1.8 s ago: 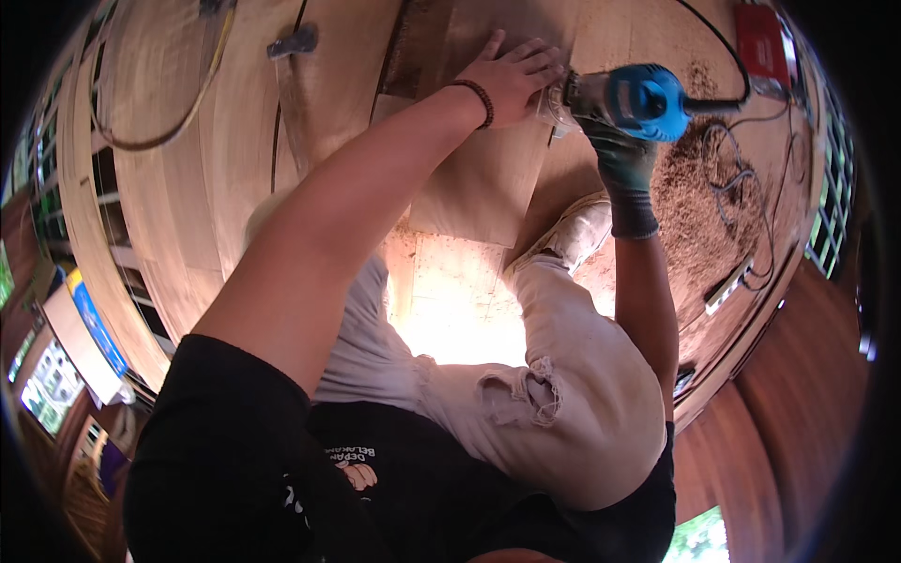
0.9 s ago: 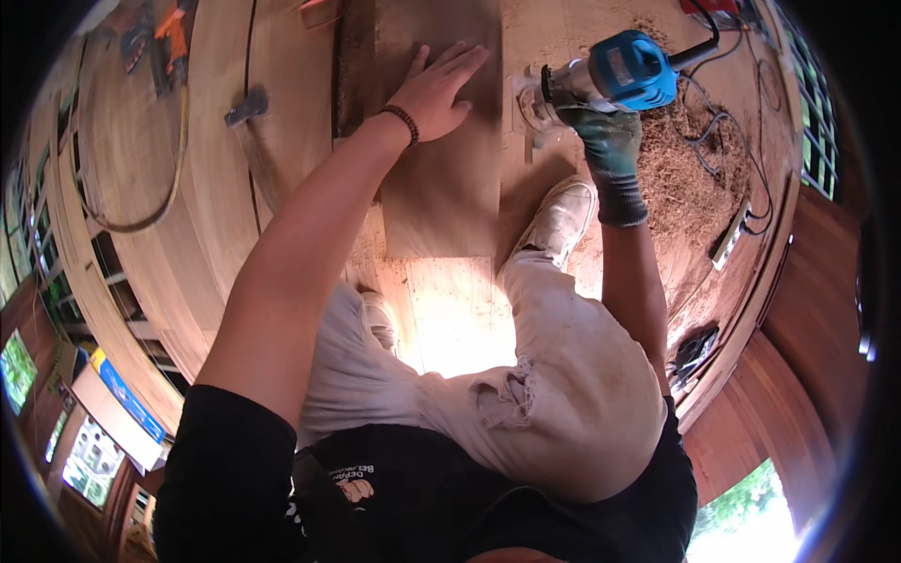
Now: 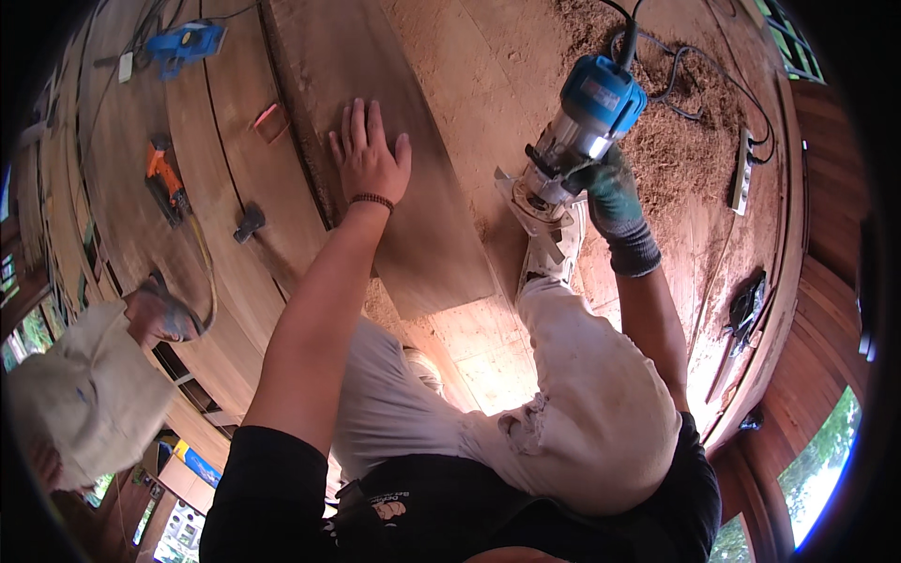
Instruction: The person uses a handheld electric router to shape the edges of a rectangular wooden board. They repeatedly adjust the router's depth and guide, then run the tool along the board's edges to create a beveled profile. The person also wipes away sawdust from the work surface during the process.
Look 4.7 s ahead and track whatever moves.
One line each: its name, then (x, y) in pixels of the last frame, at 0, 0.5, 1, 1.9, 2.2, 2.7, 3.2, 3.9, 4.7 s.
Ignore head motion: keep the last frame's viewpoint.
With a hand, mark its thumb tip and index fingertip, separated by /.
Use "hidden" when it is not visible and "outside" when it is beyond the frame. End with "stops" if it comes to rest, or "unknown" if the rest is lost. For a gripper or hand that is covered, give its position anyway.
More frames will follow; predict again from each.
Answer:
blue and silver trim router: (577, 137) (574, 154) (545, 183) (651, 354) (734, 438) hidden hidden hidden hidden
long wooden board: (369, 113) (369, 113) (369, 113) (342, 50) (334, 40) (177, 300) outside hidden hidden
left hand: (401, 136)/(373, 102) (409, 144)/(378, 104) (406, 146)/(370, 105) (411, 240)/(390, 234) (425, 255)/(426, 253) (306, 399)/(313, 373) outside unknown
right hand: (582, 170)/(578, 128) (541, 205)/(556, 162) (562, 178)/(500, 200) (587, 381)/(654, 335) (663, 511)/(767, 368) unknown

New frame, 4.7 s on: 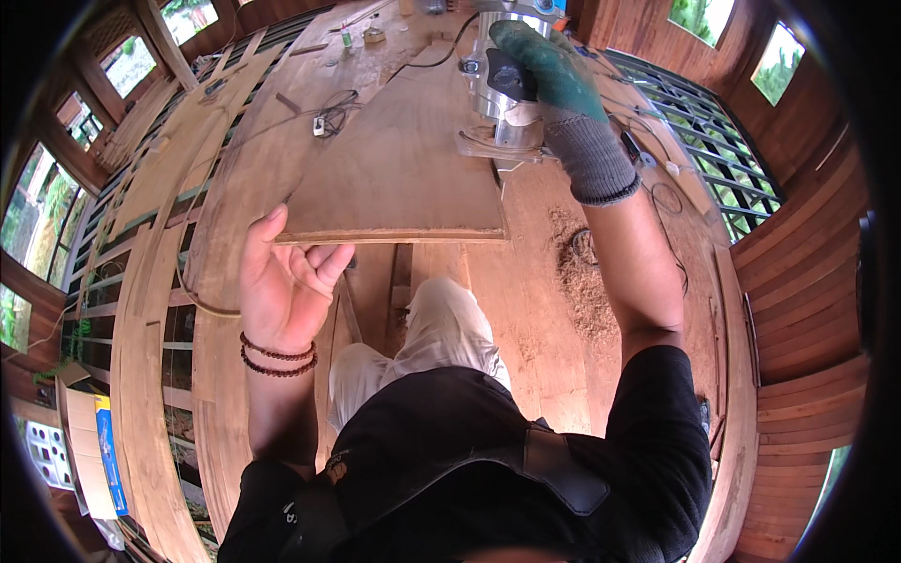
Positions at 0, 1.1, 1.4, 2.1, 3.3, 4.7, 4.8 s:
blue and silver trim router: (510, 68) (492, 63) (492, 79) (491, 81) (486, 69) (494, 14) (491, 45)
long wooden board: (408, 141) (387, 129) (361, 152) (368, 145) (382, 126) (379, 61) (380, 82)
left hand: (265, 207)/(298, 195) (290, 244)/(290, 202) (310, 243)/(301, 222) (328, 232)/(337, 206) (335, 194)/(355, 179) (325, 85)/(364, 79) (347, 156)/(363, 152)
right hand: (518, 41)/(500, 31) (499, 23)/(488, 24) (500, 24)/(490, 27) (488, 21)/(478, 25) outside/(453, 3) outside (493, 6)/(489, 13)

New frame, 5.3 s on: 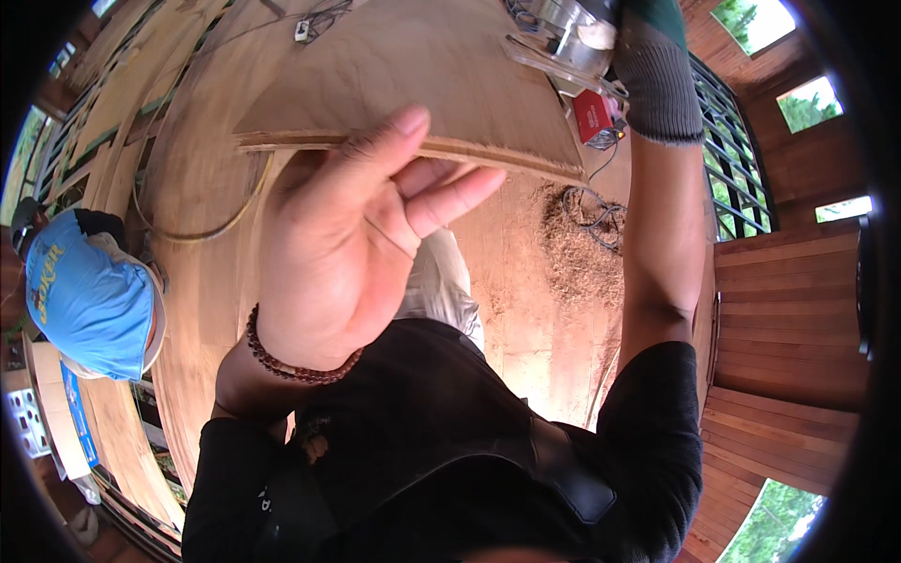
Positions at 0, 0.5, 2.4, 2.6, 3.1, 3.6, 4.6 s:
blue and silver trim router: (580, 25) (570, 22) (623, 161) (622, 160) (605, 91) (568, 40) (510, 16)
long wooden board: (422, 63) (458, 61) (424, 129) (424, 128) (420, 100) (400, 98) (382, 85)
left hand: (362, 137)/(415, 108) (349, 117)/(390, 103) (381, 276)/(401, 267) (380, 269)/(401, 258) (372, 230)/(390, 182) (362, 211)/(382, 178) (308, 166)/(327, 160)
right hand: outside outside (658, 153)/(645, 129) (653, 153)/(642, 133) (642, 74)/(618, 59) (582, 9)/outside outside

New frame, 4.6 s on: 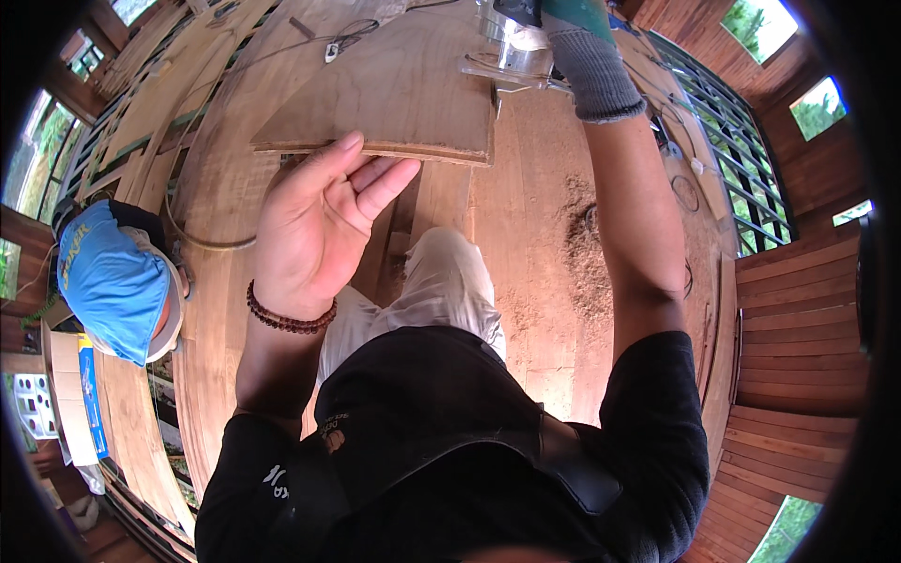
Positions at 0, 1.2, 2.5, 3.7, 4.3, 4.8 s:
blue and silver trim router: (518, 25) (528, 18) (526, 37) (529, 41) (521, 29) (580, 73)
long wooden board: (405, 77) (403, 64) (410, 69) (425, 74) (426, 90) (449, 148)
left hand: (339, 146)/(356, 139) (338, 110)/(359, 104) (344, 113)/(365, 106) (361, 120)/(384, 116) (368, 174)/(391, 166) (416, 298)/(436, 308)
right hand: outside outside outside outside outside (615, 48)/(585, 42)

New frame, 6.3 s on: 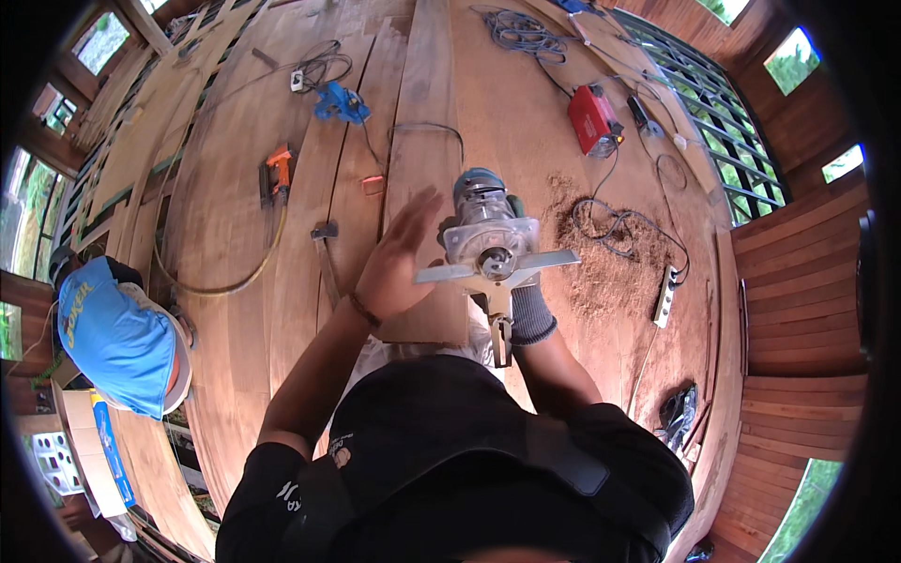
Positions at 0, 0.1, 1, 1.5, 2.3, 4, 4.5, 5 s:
blue and silver trim router: (486, 225) (482, 228) (443, 290) (412, 264) (417, 261) (430, 259) (436, 269) (421, 258)
left hand: (441, 262)/(435, 201) (447, 258)/(448, 195) (426, 316)/(444, 249) (429, 306)/(410, 262) (444, 300)/(425, 259) (425, 275)/(403, 227) (440, 297)/(434, 233) (422, 296)/(432, 213)
right hand: (522, 212)/(492, 200) (506, 208)/(475, 199) (458, 308)/(434, 271) (528, 271)/(514, 248) (610, 196)/(564, 189) (435, 301)/(429, 287) (449, 274)/(421, 276) (441, 233)/(404, 236)

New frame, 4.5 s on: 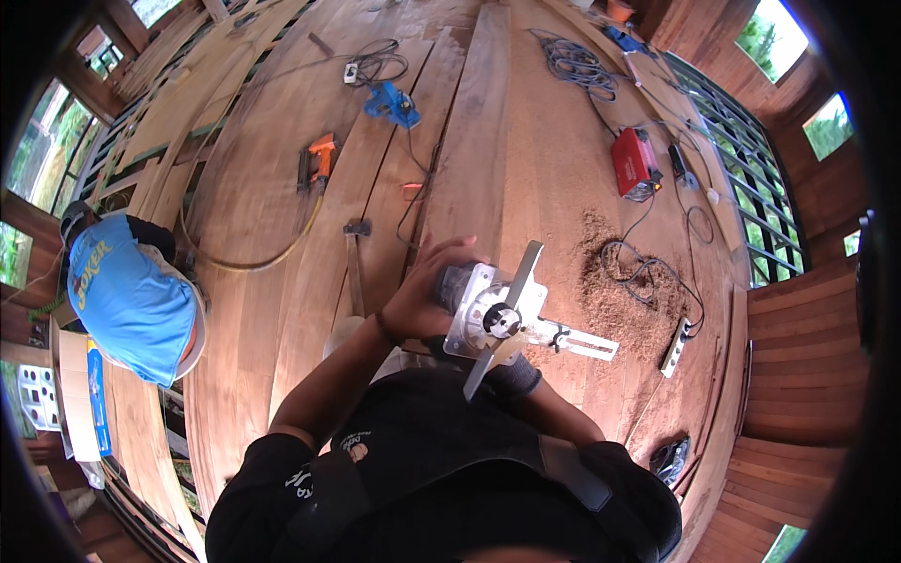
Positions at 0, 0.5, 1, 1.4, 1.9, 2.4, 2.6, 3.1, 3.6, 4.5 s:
blue and silver trim router: (476, 298) (465, 287) (492, 241) (557, 263) (548, 281) (513, 264) (503, 266) (452, 276) (441, 289) (446, 289)
left hand: (475, 326)/(482, 264) (459, 323)/(484, 246) (405, 263)/(413, 222) (394, 301)/(395, 296) (432, 296)/(438, 290) (471, 325)/(467, 252) (464, 318)/(467, 232) (463, 303)/(465, 241) (455, 294)/(454, 268) (464, 307)/(455, 273)
right hand: (487, 305)/(458, 301) (489, 266)/(452, 262) (526, 226)/(475, 219) (568, 265)/(544, 249) (588, 264)/(540, 254) (538, 244)/(503, 230) (515, 242)/(477, 233) (471, 303)/(439, 314) (647, 266)/(624, 249) (518, 294)/(512, 254)

